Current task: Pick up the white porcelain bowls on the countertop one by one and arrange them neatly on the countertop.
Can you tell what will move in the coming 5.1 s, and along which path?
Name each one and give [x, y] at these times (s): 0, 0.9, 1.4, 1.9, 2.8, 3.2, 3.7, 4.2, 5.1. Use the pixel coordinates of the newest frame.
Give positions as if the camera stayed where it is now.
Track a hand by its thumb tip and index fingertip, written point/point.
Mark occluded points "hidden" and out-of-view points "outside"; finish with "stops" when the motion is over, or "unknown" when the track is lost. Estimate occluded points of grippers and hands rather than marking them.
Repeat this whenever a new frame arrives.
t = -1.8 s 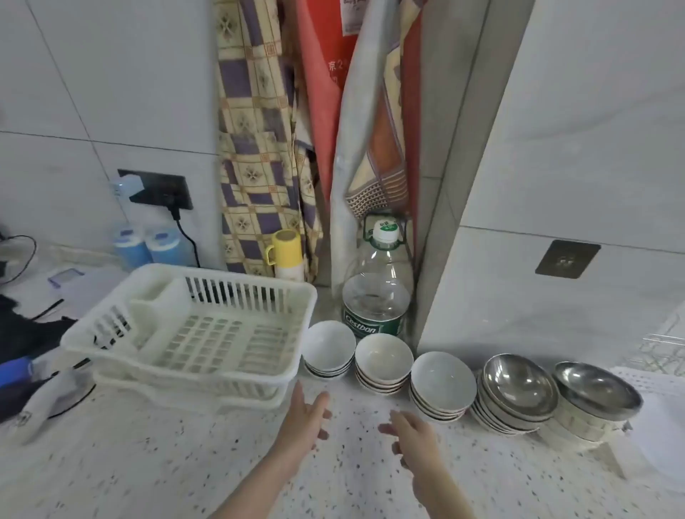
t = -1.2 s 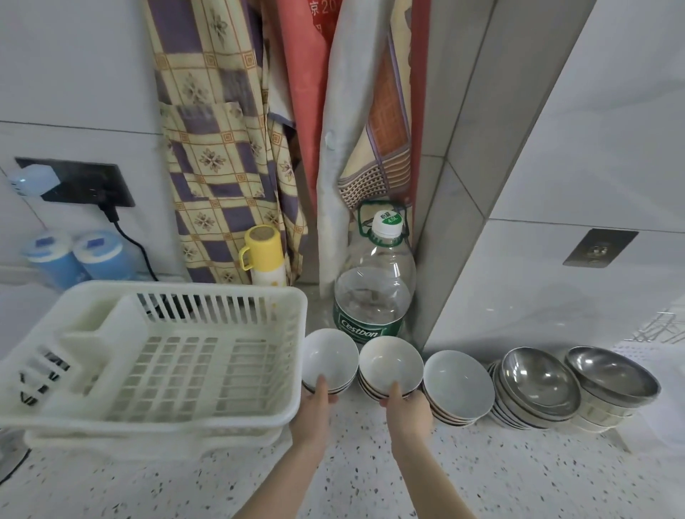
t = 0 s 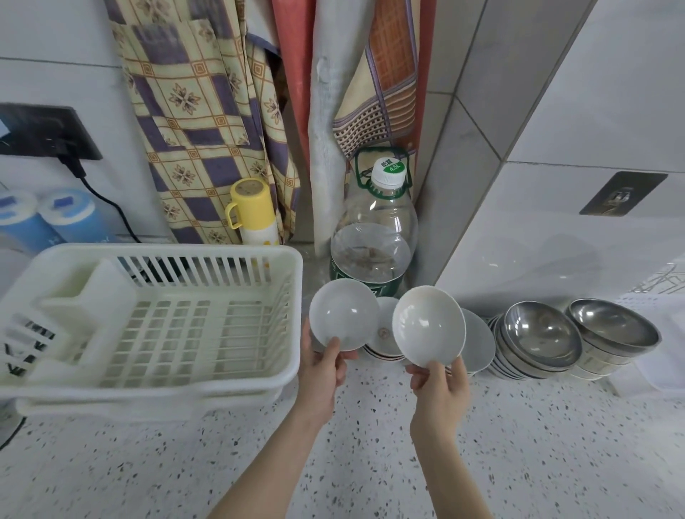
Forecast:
white porcelain bowl: [344, 314] [321, 408] [321, 395] stops
cream porcelain bowl: [429, 326] [404, 410] [397, 400] stops
white bowl with red emblem: [383, 326] [383, 326] [383, 326] [383, 326] [383, 326] [383, 326] [383, 326] [389, 325] [406, 326]
left hand: [338, 337]/[319, 306] [312, 435]/[294, 397] [314, 413]/[297, 383] [317, 416]/[295, 383] [317, 423]/[296, 385] [318, 420]/[292, 383] [333, 361]/[319, 354] [323, 339]/[312, 337] [332, 346]/[330, 337]
right hand: [429, 371]/[427, 344] [420, 449]/[418, 418] [414, 435]/[416, 400] [412, 434]/[415, 398] [412, 435]/[415, 400] [412, 423]/[414, 402] [412, 362]/[402, 373] [405, 350]/[395, 354] [427, 360]/[412, 362]

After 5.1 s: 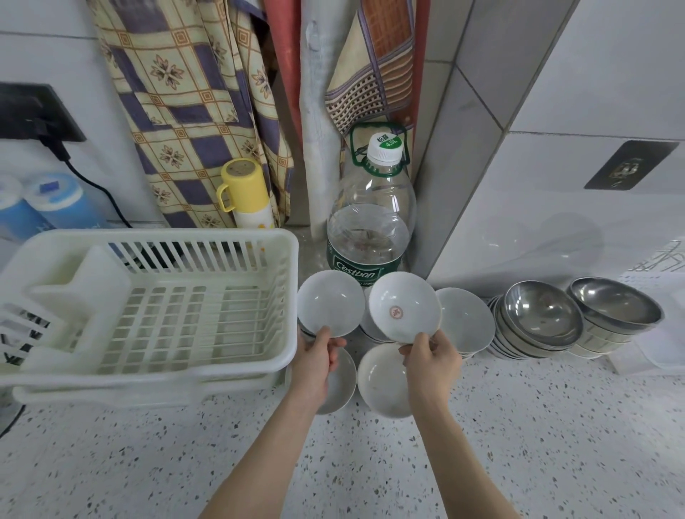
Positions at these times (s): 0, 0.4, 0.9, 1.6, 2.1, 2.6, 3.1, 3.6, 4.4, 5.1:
white porcelain bowl: [331, 303] [352, 321] [345, 423] [211, 495] [156, 450] [154, 439] [159, 434] stops
white bowl with red emblem: [405, 307] [455, 329] [453, 403] [351, 488] [259, 453] [248, 434] [248, 431] stops
left hand: [330, 329]/[327, 321] [345, 350]/[322, 312] [337, 455]/[311, 412] outside/[180, 492] [142, 489]/[129, 439] [142, 467]/[128, 425] [143, 465]/[132, 420] [146, 460]/[134, 415] [135, 462]/[105, 433] [329, 371]/[331, 368]
right hand: [426, 341]/[411, 343] [466, 375]/[455, 374] [474, 448]/[459, 441] [390, 518]/[368, 497] [294, 479]/[281, 452] [279, 460]/[276, 432] [277, 457]/[274, 429] [268, 460]/[275, 436] [268, 449]/[280, 435] [436, 380]/[424, 383]

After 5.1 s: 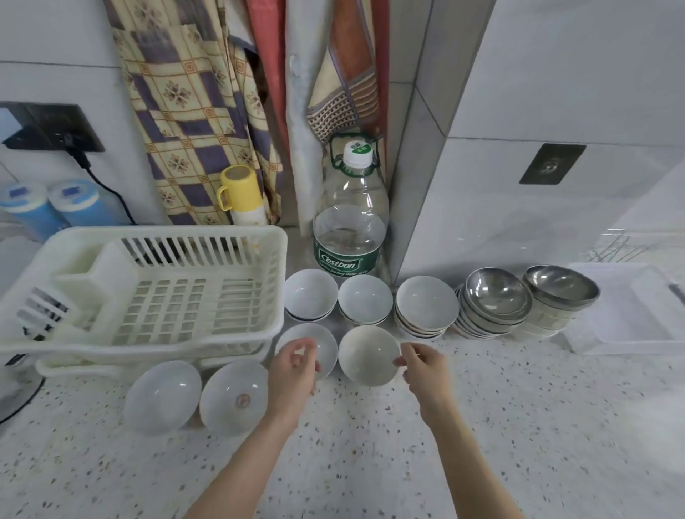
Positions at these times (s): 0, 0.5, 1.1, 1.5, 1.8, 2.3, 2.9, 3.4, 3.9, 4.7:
white porcelain bowl: [310, 293] [312, 292] [311, 293] [311, 291] [318, 294] [326, 382] [306, 436] [306, 426] stops
white porcelain bowl: [365, 299] [367, 298] [367, 297] [369, 292] [387, 289] [413, 367] [391, 437] [385, 430] [381, 427] [379, 427]
left hand: [312, 341]/[314, 340] [307, 306]/[295, 295] [308, 317]/[302, 298] [310, 316]/[310, 305] [319, 319]/[304, 297] [315, 410]/[298, 368] [293, 467]/[272, 429] [293, 456]/[273, 423] [296, 448]/[275, 417] [298, 447]/[277, 418]
right hand: [404, 348]/[394, 351] [381, 315]/[374, 326] [380, 320]/[372, 319] [383, 312]/[375, 312] [399, 320]/[388, 315] [430, 409]/[416, 401] [417, 464]/[401, 457] [411, 460]/[397, 446] [406, 457]/[395, 438] [395, 451]/[395, 437]

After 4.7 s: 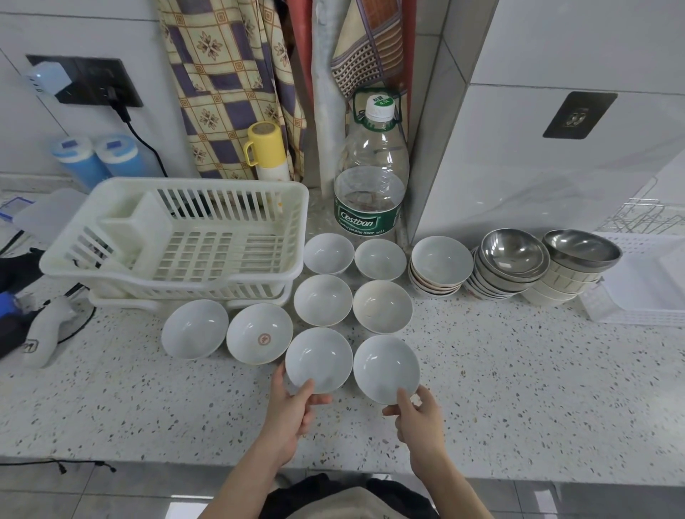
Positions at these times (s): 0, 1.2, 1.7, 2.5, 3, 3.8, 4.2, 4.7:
large white bowl with red pattern: [442, 261] [442, 261] [440, 261] [429, 254] [388, 264] [373, 290] [372, 315] [364, 329]
white bowl with red emblem: hidden hidden hidden [448, 270] [438, 265] [448, 263] [479, 327] [456, 331]
left hand: [311, 379]/[293, 355] [389, 305]/[384, 302] [426, 274]/[414, 246] [409, 274]/[405, 244] [374, 291]/[375, 264] [366, 315]/[361, 286] [364, 342]/[359, 311] [359, 354]/[350, 326]
right hand: [400, 391]/[402, 380] [483, 319]/[476, 317] [473, 291]/[465, 290] [464, 283]/[454, 285] [453, 288]/[448, 286] [463, 291]/[458, 273] [495, 360]/[488, 337] [476, 359]/[466, 335]

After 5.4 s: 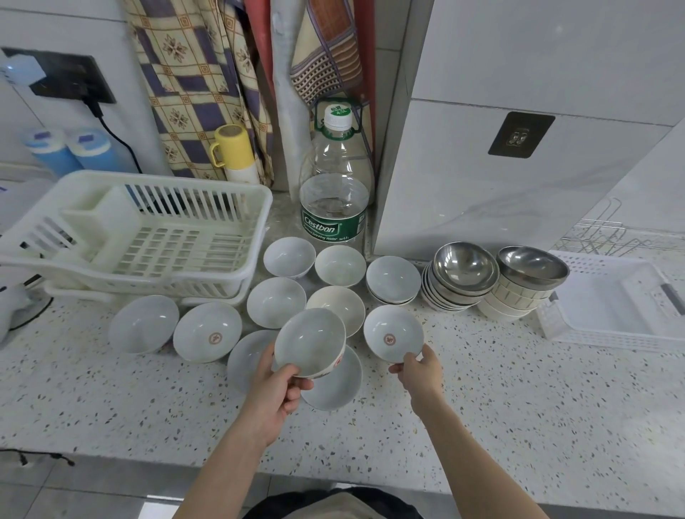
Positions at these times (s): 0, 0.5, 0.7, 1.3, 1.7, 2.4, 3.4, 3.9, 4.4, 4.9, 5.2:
large white bowl with red pattern: [310, 342] [347, 356] [379, 379] [401, 407] [397, 403] stops
white porcelain bowl: [393, 279] [393, 279] [393, 279] [393, 279] [393, 279] [393, 279] [393, 279] [392, 278] [386, 262] [383, 309] [380, 329]
stainless steel bowl: [466, 268] [466, 268] [466, 268] [466, 268] [466, 268] [466, 268] [466, 268] [467, 267] [507, 262] [487, 358] [464, 351]
left hand: [299, 369]/[296, 338] [322, 382]/[326, 333] [347, 395]/[357, 346] [404, 444]/[381, 364] [395, 441]/[390, 373] [391, 428]/[374, 369] [381, 283]/[371, 274] [364, 282]/[372, 264] [365, 282]/[362, 254] [364, 333]/[362, 303] [359, 353]/[359, 322]
right hand: [410, 361]/[410, 342] [429, 355]/[414, 357] [422, 383]/[407, 382] [428, 428]/[426, 411] [422, 423]/[420, 405] [423, 412]/[418, 405] [490, 271]/[491, 277] [492, 279]/[489, 280] [519, 293]/[521, 276] [503, 389]/[506, 380] [482, 379]/[486, 369]

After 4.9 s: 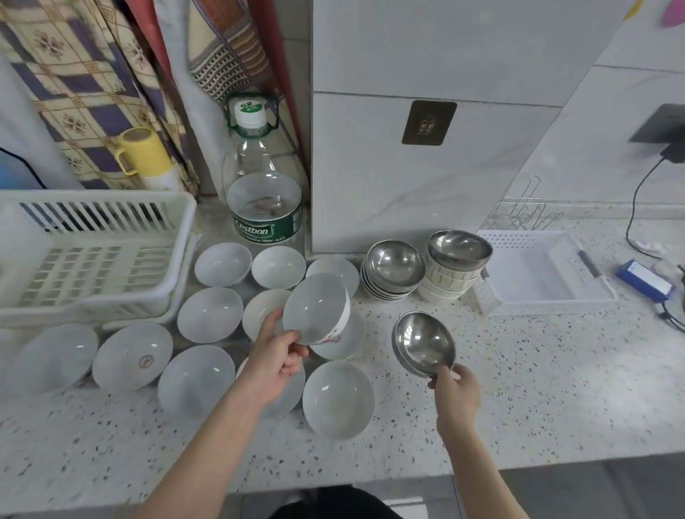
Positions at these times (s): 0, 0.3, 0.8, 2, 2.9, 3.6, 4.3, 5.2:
white porcelain bowl: [317, 309] [314, 331] [327, 335] [423, 396] [409, 395] stops
stainless steel bowl: [424, 344] [404, 339] [396, 331] stops
stainless steel bowl: [394, 265] [394, 265] [394, 265] [394, 265] [394, 265] [394, 265] [393, 266] [315, 281]
left hand: [299, 336]/[297, 306] [296, 358]/[294, 326] [311, 364]/[306, 334] [399, 400]/[393, 367] [419, 429]/[374, 367] [399, 381]/[364, 349] [385, 271]/[367, 260] [309, 298]/[311, 299]
right hand: [441, 371]/[445, 361] [423, 364]/[427, 353] [414, 347]/[419, 340] [451, 403]/[444, 389] [436, 401]/[427, 386] [440, 382]/[433, 364] [455, 329]/[450, 313] [414, 287]/[415, 282]

